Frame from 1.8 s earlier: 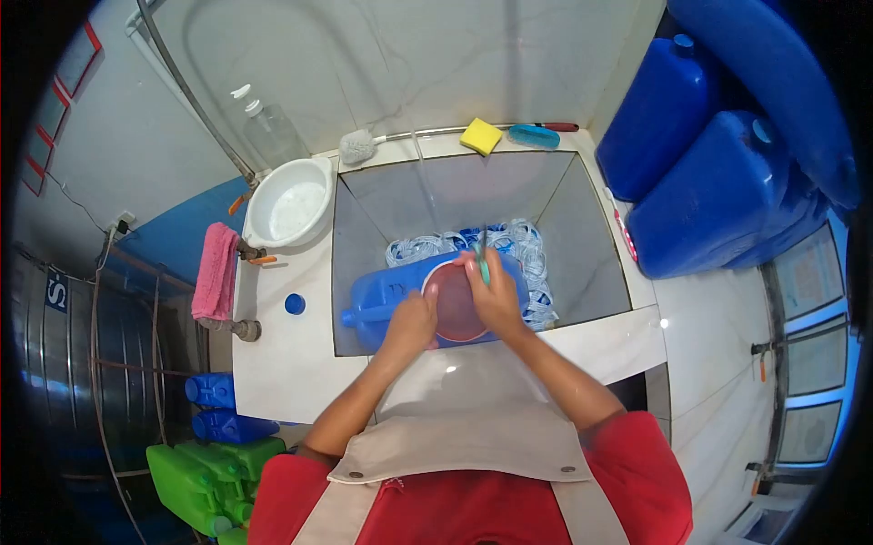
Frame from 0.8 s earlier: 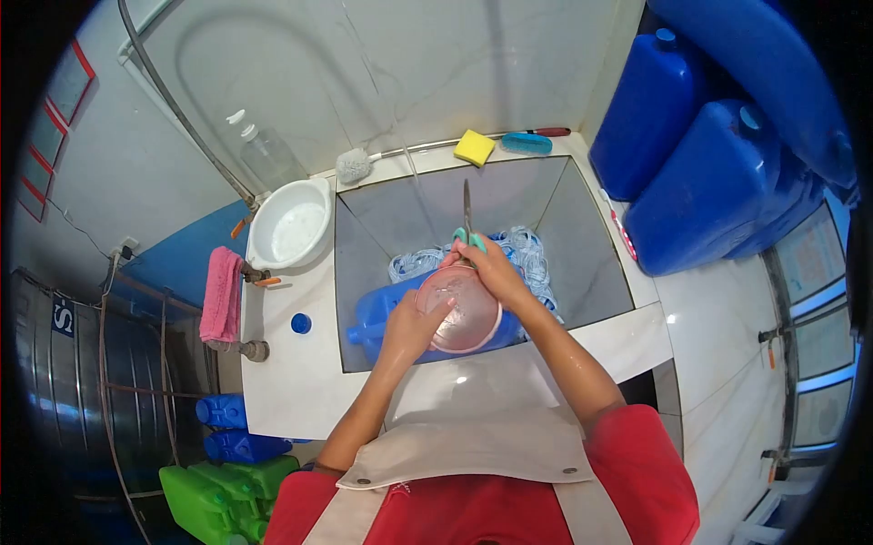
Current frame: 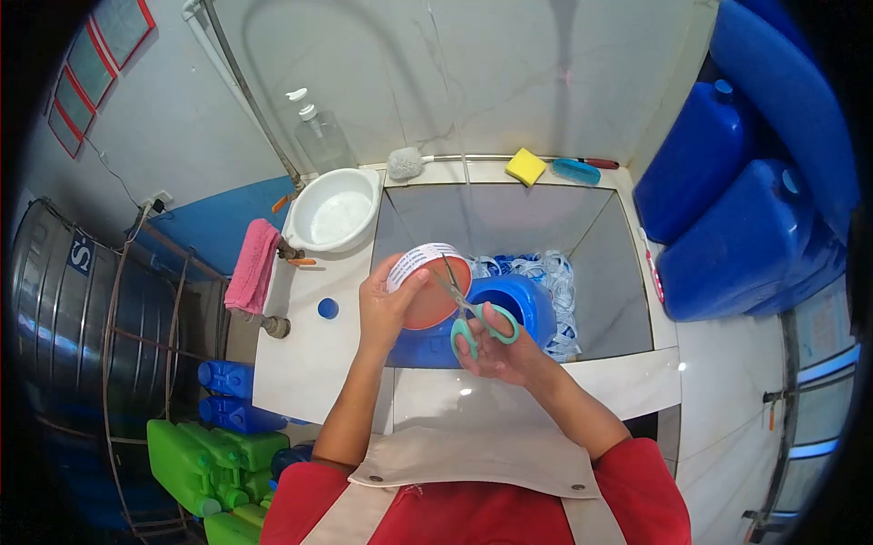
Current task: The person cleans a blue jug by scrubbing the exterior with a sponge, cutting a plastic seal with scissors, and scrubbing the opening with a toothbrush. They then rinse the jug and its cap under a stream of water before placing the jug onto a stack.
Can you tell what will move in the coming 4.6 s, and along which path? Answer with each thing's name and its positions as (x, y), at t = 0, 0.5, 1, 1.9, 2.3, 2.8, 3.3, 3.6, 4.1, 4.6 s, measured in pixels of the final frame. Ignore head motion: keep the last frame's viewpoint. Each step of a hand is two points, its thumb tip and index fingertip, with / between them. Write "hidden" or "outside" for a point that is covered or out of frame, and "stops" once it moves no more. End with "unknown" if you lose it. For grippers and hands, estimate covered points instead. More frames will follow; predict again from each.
round orange lid: (430, 287) (439, 297) (417, 300) (379, 245) (406, 240) (319, 216) (289, 239) (283, 266) (477, 208) (414, 262)
teal-handled scissors: (468, 308) (483, 302) (439, 281) (553, 213) (475, 198) (565, 200) (398, 266) (347, 273) stops
white printed plastic seal strip: (413, 259) (443, 289) (415, 278) (449, 204) (458, 186) (531, 241) hidden hidden hidden hidden
yellow sponge: (527, 168) (527, 168) (527, 168) (527, 168) (527, 168) (527, 168) (527, 168) (527, 168) (516, 161) (354, 199)
left hand: (425, 272)/(419, 257) (439, 292)/(429, 275) (429, 296)/(426, 274) (361, 257)/(352, 245) (374, 243)/(380, 229) (310, 233)/(309, 224) (269, 252)/(270, 237) (266, 276)/(265, 262) (479, 189)/(480, 194) (393, 243)/(409, 239)
right hand: (493, 300)/(465, 350) (497, 283)/(478, 320) (459, 293)/(458, 271) (548, 218)/(551, 207) (456, 212)/(463, 200) (558, 212)/(563, 207) (403, 264)/(405, 248) (362, 259)/(366, 259) (498, 162)/(507, 149) (356, 210)/(347, 190)

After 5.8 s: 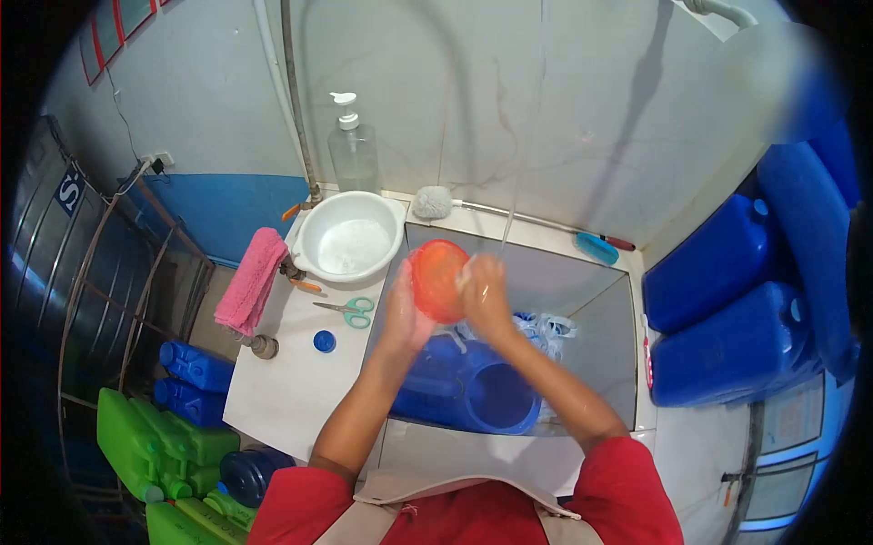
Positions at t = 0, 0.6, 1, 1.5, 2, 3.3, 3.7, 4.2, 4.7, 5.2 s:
blue wide-mouth water jug: (464, 386) (464, 386) (464, 386) (464, 386) (464, 386) (464, 386) (464, 386) (463, 377) (484, 321) (476, 325)
round orange lid: (439, 281) (454, 315) (451, 315) (428, 306) (404, 315) (302, 375) stops
yellow sponge: (464, 278) (466, 250) (480, 264) (454, 292) (423, 356) hidden (510, 331) (480, 295) (350, 227) (347, 245)
small blue cap: (325, 341) (325, 341) (325, 341) (325, 341) (325, 341) hidden (307, 361) (298, 359) stops
left hand: (415, 264)/(445, 255) (434, 290)/(456, 274) (412, 284)/(433, 281) (402, 277)/(448, 276) (385, 292)/(399, 273) (377, 294)/(401, 297) (320, 359)/(310, 346) (439, 387)/(435, 370) (482, 337)/(475, 312) (468, 326)/(456, 314)
right hand: (466, 278)/(463, 270) (456, 274)/(455, 244) (467, 263)/(471, 269) (450, 306)/(455, 292) (413, 338)/(412, 351) (380, 306)/(382, 293) (492, 325)/(495, 335) (479, 294)/(490, 299) (345, 239)/(349, 228) (362, 246)/(356, 238)

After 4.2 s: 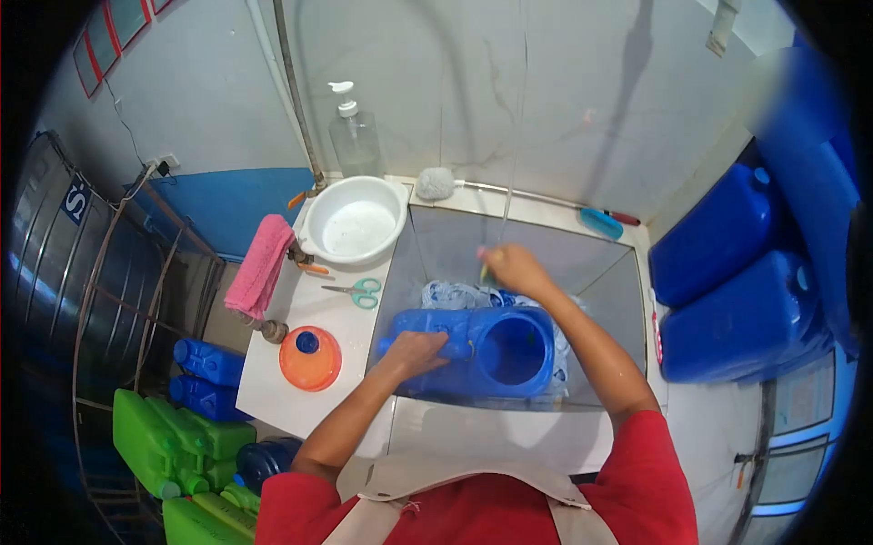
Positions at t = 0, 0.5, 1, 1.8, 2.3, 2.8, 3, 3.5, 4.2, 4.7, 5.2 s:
blue wide-mouth water jug: (471, 353) (485, 292) (477, 295) (537, 296) (547, 323) (522, 312) (499, 307) (473, 315) (480, 312) stops
yellow sponge: (484, 270) (354, 210) (351, 226) (557, 271) (572, 273) (577, 250) (478, 301) (442, 360) (511, 325) (533, 341) (538, 336)
left hand: (447, 363)/(442, 347) (487, 311)/(480, 287) (473, 301)/(461, 290) (529, 294)/(516, 283) (562, 328)/(541, 316) (516, 316)/(488, 314) (464, 299)/(444, 312) (419, 302)/(406, 320) (424, 299)/(410, 320) stops
right hand: (482, 267)/(494, 273) (350, 222)/(353, 211) (366, 226)/(360, 219) (563, 280)/(567, 268) (572, 278)/(575, 275) (578, 262)/(579, 258) (483, 315)/(484, 302) (455, 344)/(453, 334) (504, 330)/(507, 316) (517, 340)/(526, 337) (520, 332)/(527, 331)

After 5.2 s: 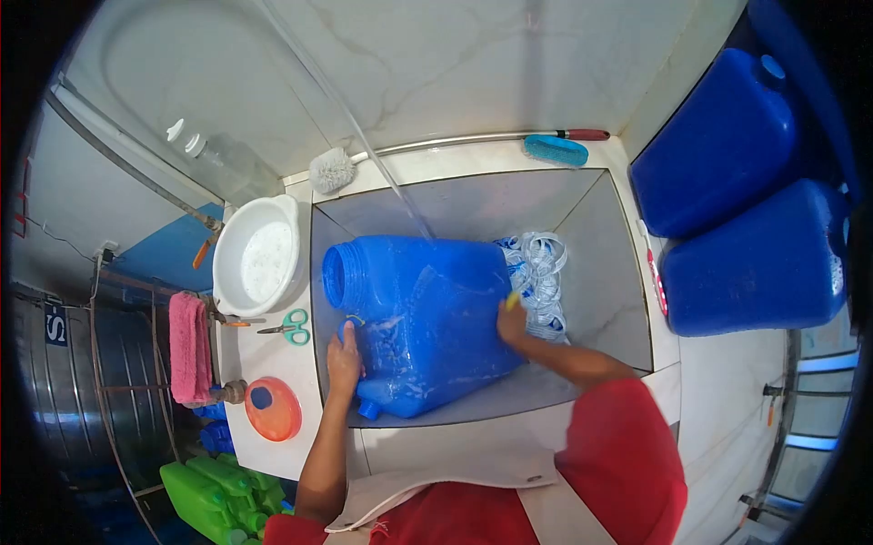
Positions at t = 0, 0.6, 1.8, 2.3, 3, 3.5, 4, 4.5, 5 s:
blue wide-mouth water jug: (423, 322) (423, 323) (476, 329) (498, 305) (476, 336) (447, 320) (424, 322) (418, 324) (401, 327)
yellow sponge: (513, 301) (479, 319) (499, 264) (511, 199) (492, 244) (469, 234) (390, 301) (380, 302) (392, 308)
left hand: (351, 321)/(353, 342) (351, 323)/(351, 339) (474, 337)/(452, 325) (502, 281)/(486, 235) (471, 346)/(462, 311) (407, 329)/(390, 306) (350, 302)/(352, 305) (349, 302)/(346, 303) (346, 304)/(340, 303)
right hand: (490, 303)/(500, 297) (479, 320)/(490, 310) (509, 278)/(495, 279) (541, 205)/(541, 188) (516, 234)/(501, 235) (483, 238)/(477, 237) (406, 306)/(407, 287) (396, 313)/(393, 292) (401, 316)/(394, 299)

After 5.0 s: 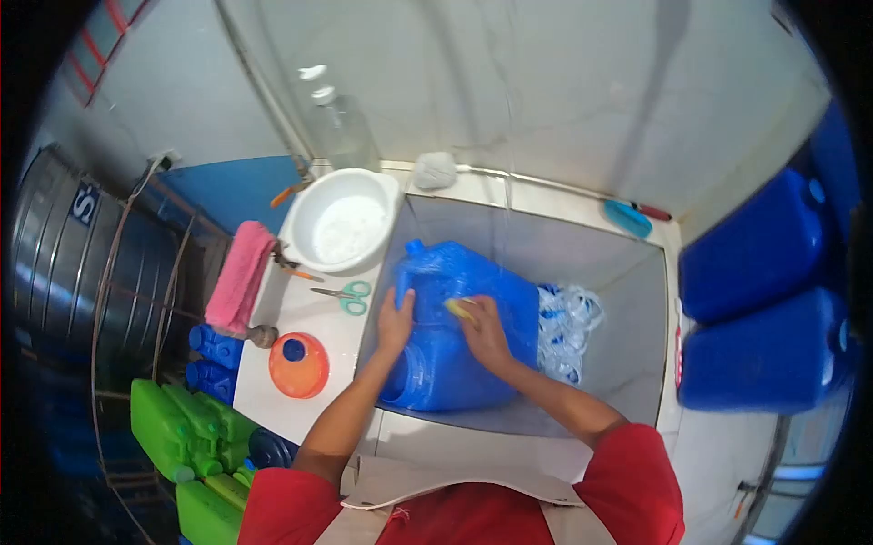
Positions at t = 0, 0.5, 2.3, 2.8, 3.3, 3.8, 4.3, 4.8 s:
blue wide-mouth water jug: (454, 328) (445, 337) (466, 330) (489, 325) (514, 332) (565, 328) (526, 345) (496, 352)
yellow sponge: (458, 308) (342, 232) (519, 266) (549, 275) (591, 289) (614, 297) (587, 295) (547, 260)
left hand: (413, 291)/(404, 290) (411, 292)/(396, 288) (413, 292)/(407, 288) (460, 291)/(451, 284) (535, 315)/(519, 328) (574, 342)/(572, 288) (566, 351)/(567, 308) (512, 319)/(510, 293)
right hand: (465, 317)/(463, 300) (345, 237)/(345, 227) (513, 279)/(511, 278) (456, 322)/(452, 305) (612, 304)/(620, 291) (609, 313)/(604, 305) (594, 308)/(592, 303) (547, 277)/(556, 261)

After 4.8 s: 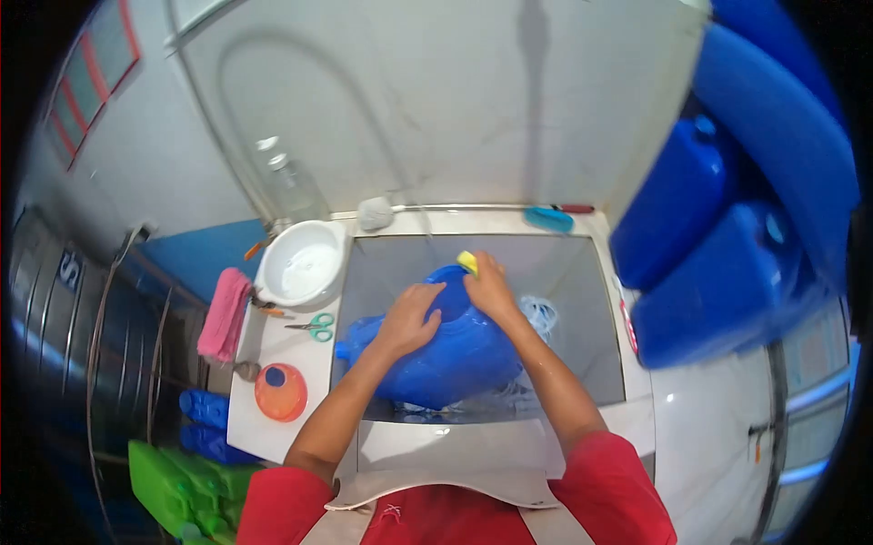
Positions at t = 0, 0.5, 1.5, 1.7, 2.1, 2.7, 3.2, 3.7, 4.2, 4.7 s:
blue wide-mouth water jug: (439, 343) (420, 329) (472, 388) (468, 410) (437, 442) (446, 436) (467, 424) (475, 414) (476, 413) (465, 410)
yellow sponge: (468, 262) (295, 260) hidden hidden hidden hidden hidden hidden hidden hidden
left hand: (443, 310)/(438, 290) (405, 315)/(396, 301) (483, 406)/(481, 390) (481, 455)/(483, 446) (441, 504)/(438, 500) (440, 496)/(438, 487) (471, 458)/(470, 451) (473, 451)/(469, 441) (466, 468)/(461, 467) (448, 473)/(446, 472)
right hand: (471, 276)/(477, 261) (304, 269)/(302, 256) (539, 369)/(528, 358) (537, 384)/(526, 372) (494, 356)/(483, 344) (498, 312)/(487, 299) (528, 383)/(521, 370) unknown

